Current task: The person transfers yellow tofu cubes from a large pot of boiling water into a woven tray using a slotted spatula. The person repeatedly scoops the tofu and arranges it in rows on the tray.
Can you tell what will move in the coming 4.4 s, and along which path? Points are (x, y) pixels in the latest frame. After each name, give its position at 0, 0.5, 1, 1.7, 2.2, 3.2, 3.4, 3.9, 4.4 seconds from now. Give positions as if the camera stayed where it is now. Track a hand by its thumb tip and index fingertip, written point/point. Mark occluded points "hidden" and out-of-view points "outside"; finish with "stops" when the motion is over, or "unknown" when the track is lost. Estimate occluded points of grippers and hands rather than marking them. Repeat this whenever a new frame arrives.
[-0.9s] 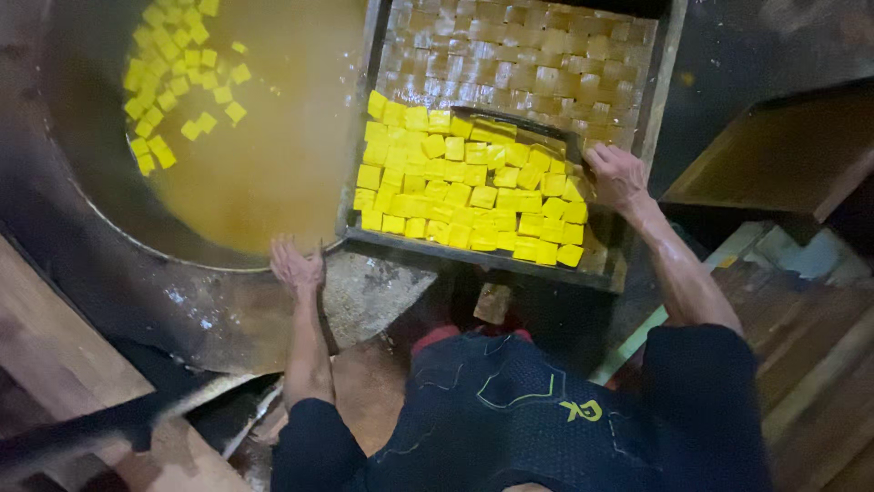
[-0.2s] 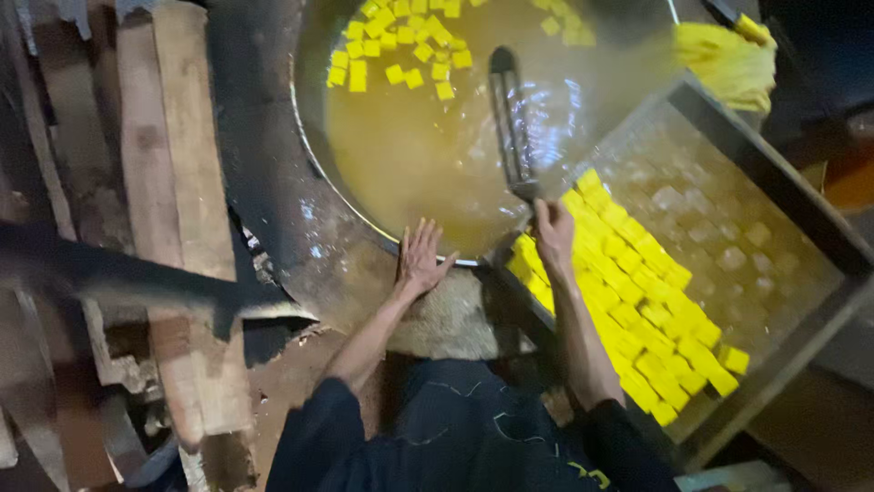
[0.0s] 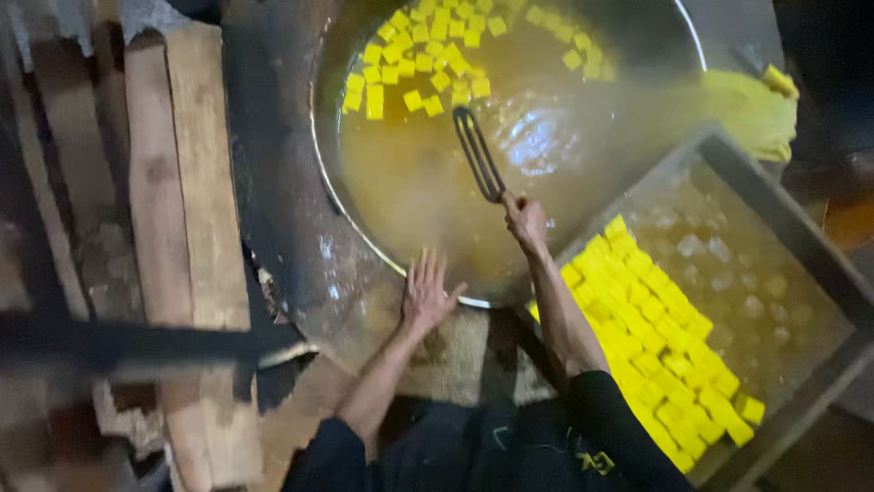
black slotted spatula: (482, 160) (458, 118) (463, 84) (593, 139) (589, 43) (746, 408) (755, 395) outside outside
yellow tofu cube: hidden hidden hidden hidden outside (728, 350) (711, 356) stops
yellow tofu cube: hidden hidden hidden (596, 109) outside (728, 373) stops
yellow tofu cube: hidden hidden (466, 55) (535, 32) (600, 10) (729, 375) (723, 380) (723, 380) hidden
yellow tofu cube: hidden hidden (466, 73) (531, 51) (593, 31) (739, 397) (741, 400) (741, 400) hidden
left hand: (466, 281)/(438, 248) (481, 304)/(452, 267) (456, 299)/(450, 268) (467, 315)/(440, 282) (447, 317)/(428, 276) (535, 333)/(534, 314) (630, 354)/(631, 336) (727, 351)/(731, 332) (774, 410)/(774, 390)
right hand: (500, 188)/(506, 208) (455, 125)/(471, 130) (468, 120)/(469, 128) (581, 130)/(582, 150) (582, 67)/(581, 79) (764, 452)/(780, 456) (773, 445)/(794, 455) outside outside

